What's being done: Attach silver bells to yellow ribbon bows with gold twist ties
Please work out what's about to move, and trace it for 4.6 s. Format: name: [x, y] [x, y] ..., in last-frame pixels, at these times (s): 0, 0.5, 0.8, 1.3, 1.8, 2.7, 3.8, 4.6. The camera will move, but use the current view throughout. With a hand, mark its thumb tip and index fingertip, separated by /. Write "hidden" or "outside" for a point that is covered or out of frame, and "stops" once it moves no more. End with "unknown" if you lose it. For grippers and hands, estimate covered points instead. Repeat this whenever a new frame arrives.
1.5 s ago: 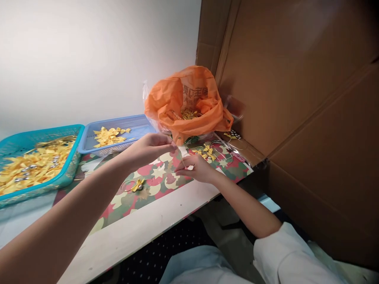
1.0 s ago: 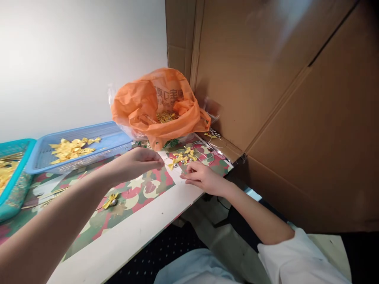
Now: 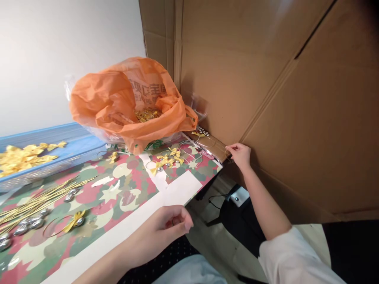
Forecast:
yellow ribbon bow with bell and gold tie: [75, 221] [75, 221] [75, 221] [75, 221] [51, 226] [59, 220] [60, 222] [54, 234]
loose gold twist tie: [224, 148] [221, 148] [227, 155] stops
left hand: [193, 224]/[189, 234] [184, 225]/[180, 236] [144, 247]/[146, 254] [31, 253]/[32, 247] [35, 223]/[41, 229] [54, 226]/[63, 219] [55, 227]/[61, 225] [53, 231]/[48, 235]
right hand: [226, 145]/[229, 148] [222, 147]/[226, 151] [230, 148]/[236, 138] [80, 215]/[85, 214] [50, 217]/[54, 222] [63, 217]/[71, 217] [66, 217]/[78, 221] [100, 199]/[106, 202]

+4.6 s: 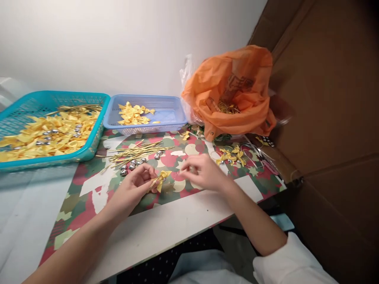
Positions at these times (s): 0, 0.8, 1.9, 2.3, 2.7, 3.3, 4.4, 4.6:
yellow ribbon bow with bell and gold tie: [161, 180] [172, 184] [170, 193] stops
pink-handled thread snips: [268, 162] [265, 161] [184, 185] stops
left hand: [163, 178]/[156, 178] [171, 186]/[177, 175] [174, 192]/[183, 179] [173, 192]/[183, 178] [174, 196]/[181, 182] [174, 195]/[184, 185] stops
right hand: [188, 168]/[190, 171] [276, 153]/[279, 161] [183, 189]/[191, 181] [184, 189]/[192, 181] [182, 190]/[190, 181] stops

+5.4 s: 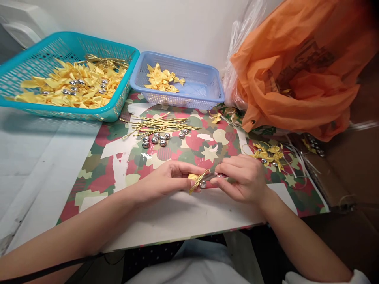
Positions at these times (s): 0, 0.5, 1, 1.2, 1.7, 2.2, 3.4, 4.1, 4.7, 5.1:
yellow ribbon bow with bell and gold tie: [197, 181] [197, 179] [196, 181] [196, 181] [198, 162] [195, 160] [195, 162] [197, 159] [194, 158] [192, 170]
pink-handled thread snips: [213, 176] [217, 174] [213, 176] [213, 176] [232, 147] [234, 147] [217, 161] [224, 152] [223, 153] [219, 152]
left hand: [200, 185]/[212, 176] [200, 184]/[211, 174] [201, 186]/[213, 173] [202, 185]/[212, 175] [194, 171]/[196, 160] [195, 160]/[188, 160] [185, 164]/[190, 170] [183, 165]/[184, 167] [186, 158]/[184, 164] [190, 167]/[195, 165]
right hand: [210, 176]/[220, 178] [215, 175]/[222, 176] [209, 177]/[219, 176] [210, 177]/[220, 176] [204, 160]/[226, 163] [206, 153]/[224, 160] [200, 162]/[215, 170] [201, 155]/[215, 162] [199, 157]/[216, 164] [195, 162]/[214, 165]

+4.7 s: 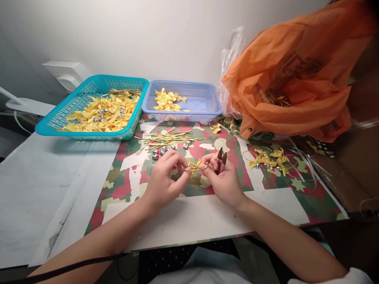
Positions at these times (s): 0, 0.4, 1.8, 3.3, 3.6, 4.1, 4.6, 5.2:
yellow ribbon bow with bell and gold tie: [195, 166] [194, 177] [196, 177] [193, 172] [194, 171] [195, 174] stops
pink-handled thread snips: [221, 160] [217, 159] [207, 173] [219, 158] [216, 154] [211, 162] [206, 173] [203, 173]
left hand: [189, 166]/[188, 172] [192, 174]/[196, 172] [193, 178]/[201, 170] [192, 172]/[193, 174] [194, 173]/[194, 161] [190, 166]/[197, 169] [197, 176]/[180, 173] [198, 178]/[196, 170]
right hand: [200, 165]/[216, 171] [196, 170]/[214, 171] [206, 176]/[215, 176] [217, 160]/[224, 169] [218, 157]/[222, 170] [213, 164]/[216, 176] [206, 178]/[213, 183] [204, 175]/[217, 182]

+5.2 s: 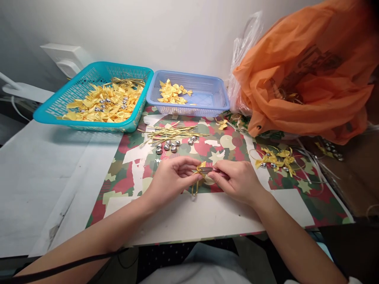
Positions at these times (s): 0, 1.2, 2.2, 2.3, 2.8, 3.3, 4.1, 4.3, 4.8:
pink-handled thread snips: [209, 170] [209, 169] [226, 149] [226, 148] [213, 166] [211, 168] [225, 151] [232, 153] [232, 153]
left hand: [204, 175]/[201, 166] [203, 176]/[202, 166] [200, 164]/[200, 163] [199, 166]/[200, 162] [201, 171]/[201, 163] [199, 171]/[200, 165] [201, 164]/[192, 161] [204, 168]/[190, 163] [202, 168]/[189, 164]
right hand: [210, 172]/[222, 180] [208, 171]/[222, 181] [223, 151]/[226, 153] [223, 150]/[225, 151] [211, 169]/[212, 170] [209, 170]/[211, 170] [216, 154]/[216, 147] [202, 168]/[196, 168] [209, 166]/[208, 169]

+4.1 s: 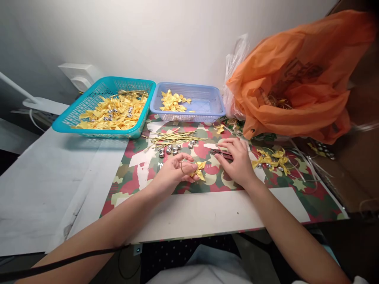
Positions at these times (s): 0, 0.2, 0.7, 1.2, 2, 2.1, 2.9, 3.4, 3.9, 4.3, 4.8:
yellow ribbon bow with bell and gold tie: [198, 170] [196, 177] [202, 169] [202, 171] [199, 166] [199, 166] [229, 158] [257, 171] stops
yellow ribbon bow with silver bell: hidden hidden hidden hidden hidden hidden hidden [290, 165] [297, 162] [267, 134] [261, 145]
left hand: [200, 165]/[192, 163] [203, 168]/[190, 164] [201, 168]/[189, 165] [198, 172]/[194, 171] [198, 165]/[189, 161] [199, 165]/[190, 161] [192, 160]/[188, 159] [228, 159]/[227, 158] [259, 160]/[255, 161] [267, 139]/[257, 142] [264, 145]/[253, 150]
right hand: [214, 156]/[214, 150] [201, 168]/[196, 168] [207, 166]/[206, 169] [203, 167]/[206, 172] [207, 162]/[204, 159] [205, 164]/[203, 161] [237, 155]/[236, 155] [302, 170]/[299, 170] [306, 159]/[305, 158] [268, 142]/[270, 147] [264, 162]/[257, 167]

